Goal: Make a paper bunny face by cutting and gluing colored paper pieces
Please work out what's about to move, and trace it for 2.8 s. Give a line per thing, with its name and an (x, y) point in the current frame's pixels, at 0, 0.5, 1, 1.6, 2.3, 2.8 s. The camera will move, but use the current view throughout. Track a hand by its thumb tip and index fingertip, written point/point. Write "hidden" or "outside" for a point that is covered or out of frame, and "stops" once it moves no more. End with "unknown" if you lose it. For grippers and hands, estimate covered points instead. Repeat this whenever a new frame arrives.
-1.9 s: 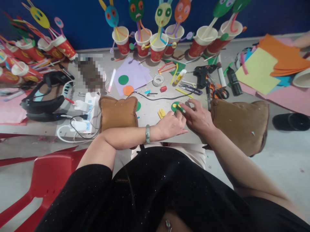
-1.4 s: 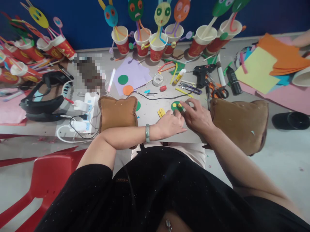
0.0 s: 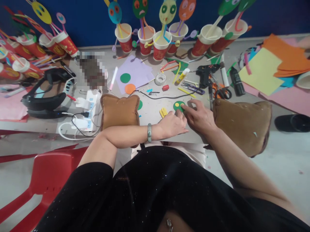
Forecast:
right hand: (187, 112)/(182, 104) (189, 111)/(186, 99) (189, 111)/(184, 104) (191, 110)/(186, 100) (189, 110)/(184, 103) (189, 110)/(184, 104)

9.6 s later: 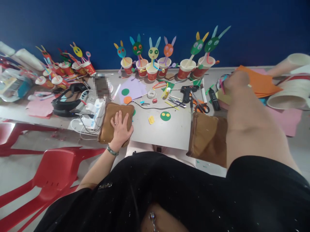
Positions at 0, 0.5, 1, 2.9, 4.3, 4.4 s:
turquoise paper sheet: hidden hidden hidden (127, 130) (130, 138) (130, 137)
black-handled scissors: (200, 105) (200, 105) (200, 105) (200, 105) (214, 97) (211, 101)
left hand: (131, 126)/(127, 114) (127, 125)/(126, 114) (128, 125)/(127, 114) (125, 119)/(127, 117) (138, 126)/(141, 124) (139, 125)/(142, 121)

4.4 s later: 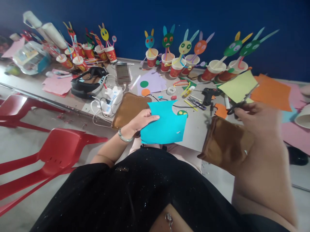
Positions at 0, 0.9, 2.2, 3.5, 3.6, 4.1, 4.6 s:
turquoise paper sheet: (165, 124) (178, 115) (177, 110) (178, 97) stops
black-handled scissors: (237, 107) (222, 123) (198, 136) (181, 127) (181, 127) stops
left hand: (163, 117)/(163, 114) (174, 104)/(163, 107) (174, 106)/(167, 107) (177, 101)/(173, 101) (177, 102)/(172, 102) (177, 104)/(174, 102) (181, 105)/(175, 107)
right hand: (232, 111)/(235, 108) (216, 145)/(208, 132) (187, 146)/(193, 142) (175, 133)/(177, 138) (175, 132)/(178, 137) (176, 130)/(178, 136) (176, 131)/(181, 137)

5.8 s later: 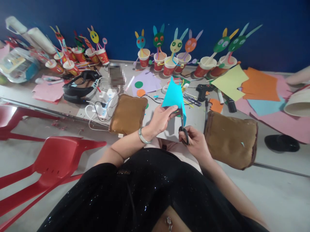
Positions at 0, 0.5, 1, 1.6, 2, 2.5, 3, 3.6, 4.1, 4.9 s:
turquoise paper sheet: (175, 97) (174, 100) (175, 107) (172, 105) (172, 105) (173, 103) (171, 98) (168, 95) (180, 96) (179, 93)
black-handled scissors: (183, 125) (190, 128) (201, 126) (199, 123) (198, 123) (191, 124) (185, 126) (196, 132) (191, 132) (184, 133)
left hand: (180, 104)/(175, 103) (182, 106)/(175, 106) (182, 108)/(175, 110) (180, 108)/(172, 110) (180, 108)/(174, 109) (181, 105)/(175, 107) (182, 105)/(176, 107) (178, 100)/(170, 108) (185, 106)/(164, 115) (182, 99)/(170, 108)
right hand: (176, 131)/(182, 136) (189, 132)/(191, 138) (198, 131)/(205, 138) (198, 127)/(207, 135) (196, 130)/(207, 135) (185, 131)/(196, 136) (177, 132)/(187, 135) (194, 142)/(195, 144) unknown

